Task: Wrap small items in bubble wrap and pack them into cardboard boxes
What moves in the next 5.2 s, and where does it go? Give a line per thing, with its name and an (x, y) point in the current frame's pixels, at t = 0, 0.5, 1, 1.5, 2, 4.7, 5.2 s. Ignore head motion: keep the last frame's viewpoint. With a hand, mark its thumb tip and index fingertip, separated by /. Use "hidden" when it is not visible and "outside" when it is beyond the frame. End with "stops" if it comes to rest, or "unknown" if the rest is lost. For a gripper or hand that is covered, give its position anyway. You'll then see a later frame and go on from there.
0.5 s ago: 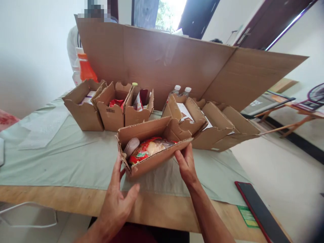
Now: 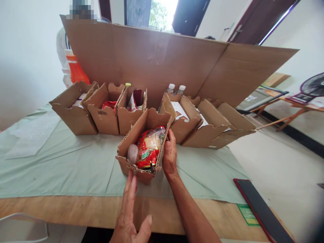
bubble-wrapped small item: (133, 153) (143, 140) hidden hidden hidden hidden hidden
cardboard box with red and yellow snack bag: (146, 145) (154, 133) (157, 114) (153, 106) stops
cardboard box with maroon and white packets: (132, 111) (132, 111) (132, 111) (132, 111) (125, 124) (163, 136) (163, 136)
bubble wrap sheet: (33, 135) (33, 135) (33, 135) (33, 135) (33, 135) (65, 150) (114, 171)
left hand: (145, 210)/(132, 178) (163, 189)/(155, 160) (169, 146)/(159, 127) (125, 174)/(127, 159) (106, 186)/(111, 174) (82, 160)/(83, 160) (122, 206)/(125, 195)
right hand: (168, 141)/(168, 128) (172, 139)/(164, 135) (174, 140)/(166, 140) (142, 124)/(141, 110) (131, 139)/(129, 140) unknown

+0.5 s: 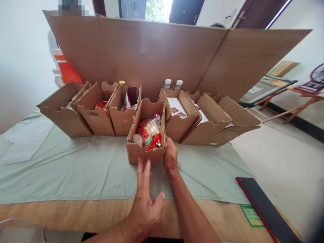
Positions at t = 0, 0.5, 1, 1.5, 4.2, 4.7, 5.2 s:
cardboard box with red and yellow snack bag: (147, 133) (152, 112) (147, 104) stops
cardboard box with maroon and white packets: (125, 110) (125, 110) (125, 110) (116, 124) (157, 135) stops
bubble wrap sheet: (25, 140) (25, 140) (25, 140) (25, 140) (57, 154) (108, 173) (116, 188)
left hand: (158, 191)/(148, 161) (166, 145)/(155, 125) (119, 176)/(121, 161) (99, 190)/(105, 177) (75, 164)/(77, 163) (116, 211)/(118, 199) (109, 204)/(114, 199)
right hand: (168, 137)/(160, 134) (171, 139)/(163, 139) (134, 123)/(134, 109) (122, 141)/(121, 141) unknown

